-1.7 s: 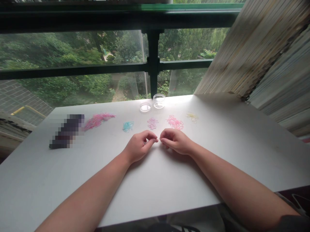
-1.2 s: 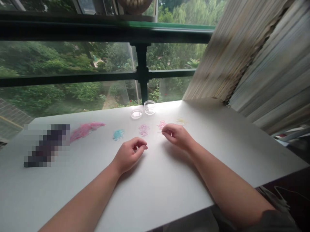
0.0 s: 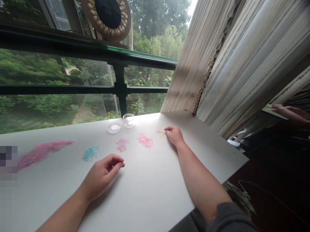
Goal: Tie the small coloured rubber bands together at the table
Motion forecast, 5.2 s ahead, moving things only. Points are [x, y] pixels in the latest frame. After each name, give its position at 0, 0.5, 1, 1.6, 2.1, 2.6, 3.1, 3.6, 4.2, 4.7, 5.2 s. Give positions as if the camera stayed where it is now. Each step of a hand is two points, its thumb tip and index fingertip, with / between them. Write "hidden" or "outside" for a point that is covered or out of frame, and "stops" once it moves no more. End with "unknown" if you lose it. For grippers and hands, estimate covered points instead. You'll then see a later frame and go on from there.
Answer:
left hand: [122, 165]/[123, 165] [122, 165]/[122, 164] [122, 165]/[122, 164] [122, 166]/[123, 165] [123, 165]/[123, 164] [123, 165]/[123, 165] [123, 165]/[123, 165] [122, 165]/[123, 164] [110, 156]/[108, 168] [103, 156]/[91, 169] [42, 169]/[40, 165]
right hand: [167, 131]/[164, 131] [165, 132]/[162, 132] [164, 131]/[163, 130] [168, 129]/[163, 128] [155, 134]/[156, 128] [158, 129]/[156, 130] [161, 125]/[159, 127] [172, 123]/[172, 127] [144, 154]/[152, 158] [129, 181]/[137, 181] [130, 179]/[140, 177]

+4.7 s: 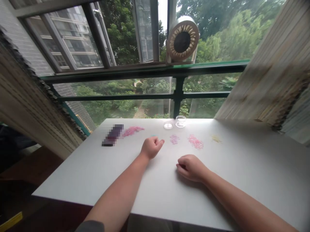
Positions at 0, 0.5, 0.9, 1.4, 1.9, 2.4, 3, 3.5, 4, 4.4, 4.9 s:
small pinkish-purple rubber band: hidden hidden hidden [134, 135] [164, 144] [183, 151] [179, 150] stops
left hand: [163, 141]/[156, 147] [132, 138]/[131, 136] [132, 137]/[132, 137] [133, 136]/[134, 137] [165, 144]/[163, 143] [184, 151]/[182, 151] [178, 152]/[178, 153] [177, 150]/[177, 151] stops
right hand: [179, 166]/[187, 169] [180, 166]/[189, 167] [182, 167]/[192, 169] [182, 167]/[192, 169] [181, 163]/[183, 164] [184, 152]/[185, 154] [179, 153]/[180, 154] [178, 153]/[179, 155] [180, 150]/[181, 151] stops

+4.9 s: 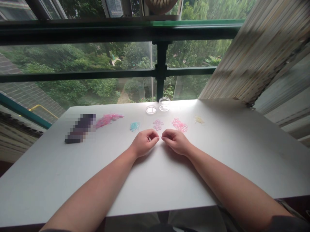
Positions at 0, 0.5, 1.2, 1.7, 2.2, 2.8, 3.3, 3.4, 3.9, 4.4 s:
small pinkish-purple rubber band: [160, 138] [160, 139] [161, 139] [161, 136] [162, 130] [161, 128] [161, 129] [162, 128] hidden hidden
left hand: [158, 138]/[158, 140] [159, 139]/[158, 141] [160, 140]/[159, 141] [159, 138]/[159, 139] [158, 136]/[157, 132] [157, 135]/[156, 135] [157, 136]/[156, 136] [157, 137]/[157, 137] [159, 140]/[159, 140] [159, 140]/[159, 141]
right hand: [164, 139]/[164, 141] [165, 140]/[163, 142] [163, 139]/[162, 141] [164, 137]/[163, 138] [164, 131]/[163, 133] [163, 128]/[161, 128] [164, 129]/[161, 129] [164, 130]/[161, 129] [165, 131]/[163, 129] [168, 133]/[164, 134]

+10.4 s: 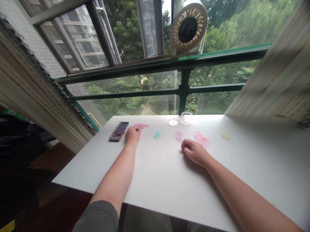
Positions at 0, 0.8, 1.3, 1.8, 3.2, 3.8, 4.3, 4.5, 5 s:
small turquoise rubber band: hidden hidden [146, 129] [174, 144] [175, 148] stops
left hand: [140, 130]/[140, 130] [139, 129]/[138, 129] [145, 129]/[145, 129] [173, 145]/[173, 146] [172, 149]/[173, 150] stops
right hand: [187, 149]/[183, 150] [187, 150]/[183, 150] [186, 150]/[183, 150] [179, 150]/[179, 148] stops

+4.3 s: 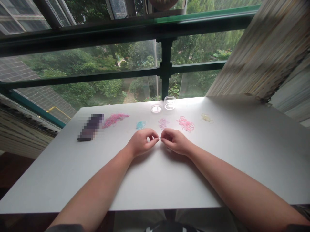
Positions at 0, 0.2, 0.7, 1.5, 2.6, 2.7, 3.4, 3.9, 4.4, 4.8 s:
small turquoise rubber band: [160, 139] [160, 139] [160, 139] [159, 139] [140, 128] [138, 127] [154, 136] [140, 125] stops
left hand: [157, 139]/[159, 141] [157, 140]/[158, 140] [157, 140]/[159, 138] [156, 139]/[157, 140] [139, 128]/[138, 129] [138, 127]/[137, 128] [152, 137]/[153, 138] [139, 127]/[140, 127] [138, 127]/[139, 127] [137, 127]/[138, 124]

